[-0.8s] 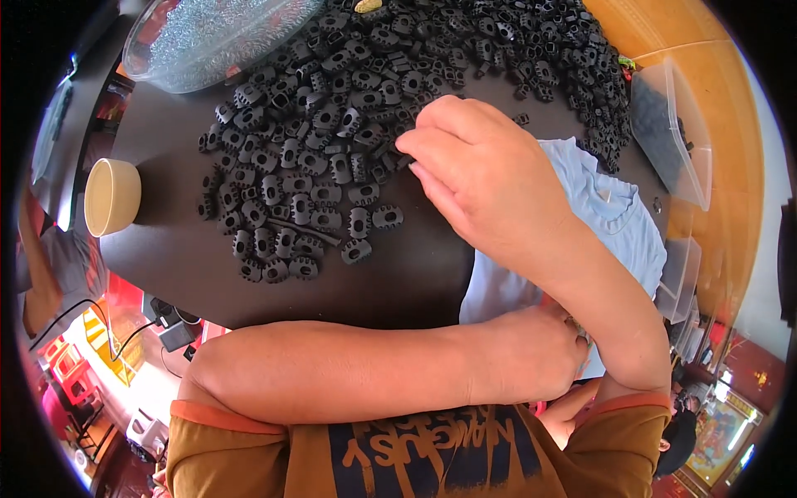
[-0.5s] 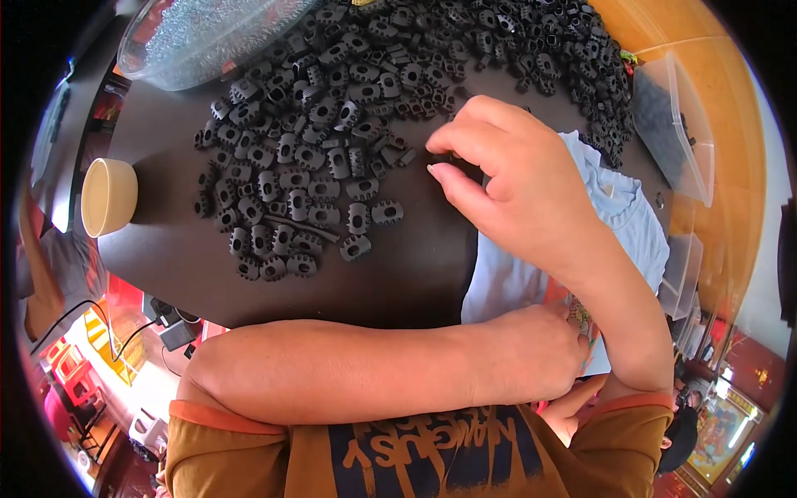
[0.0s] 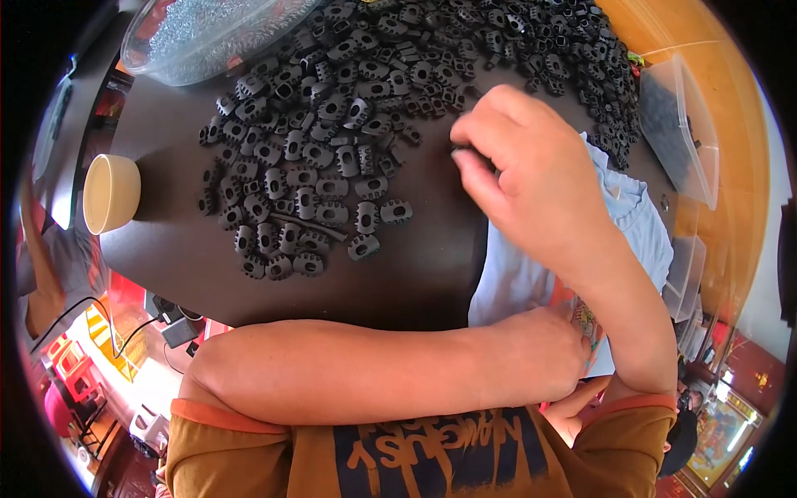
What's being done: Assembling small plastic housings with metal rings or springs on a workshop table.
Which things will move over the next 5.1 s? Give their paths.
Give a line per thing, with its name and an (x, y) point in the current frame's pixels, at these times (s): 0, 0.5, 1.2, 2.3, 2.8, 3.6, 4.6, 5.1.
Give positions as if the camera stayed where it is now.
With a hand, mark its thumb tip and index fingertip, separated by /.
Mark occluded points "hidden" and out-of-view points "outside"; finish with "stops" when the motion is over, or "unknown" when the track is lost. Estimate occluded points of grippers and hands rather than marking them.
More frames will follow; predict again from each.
small black plastic housing: (463, 149) hidden hidden (660, 247) (657, 239) (653, 225) (654, 257) (629, 269)
left hand: (542, 384)/(544, 367) (552, 368)/(557, 352) (558, 368)/(558, 360) (499, 185)/(525, 167) (576, 318)/(604, 312) (558, 325)/(579, 318) (637, 256)/(628, 235) (644, 257)/(634, 238)
right hand: (467, 164)/(477, 155) (387, 135)/(400, 137) (379, 148)/(390, 146) (664, 251)/(653, 231) (665, 228)/(646, 222) (655, 234)/(643, 225) (651, 273)/(644, 255) (620, 292)/(628, 266)

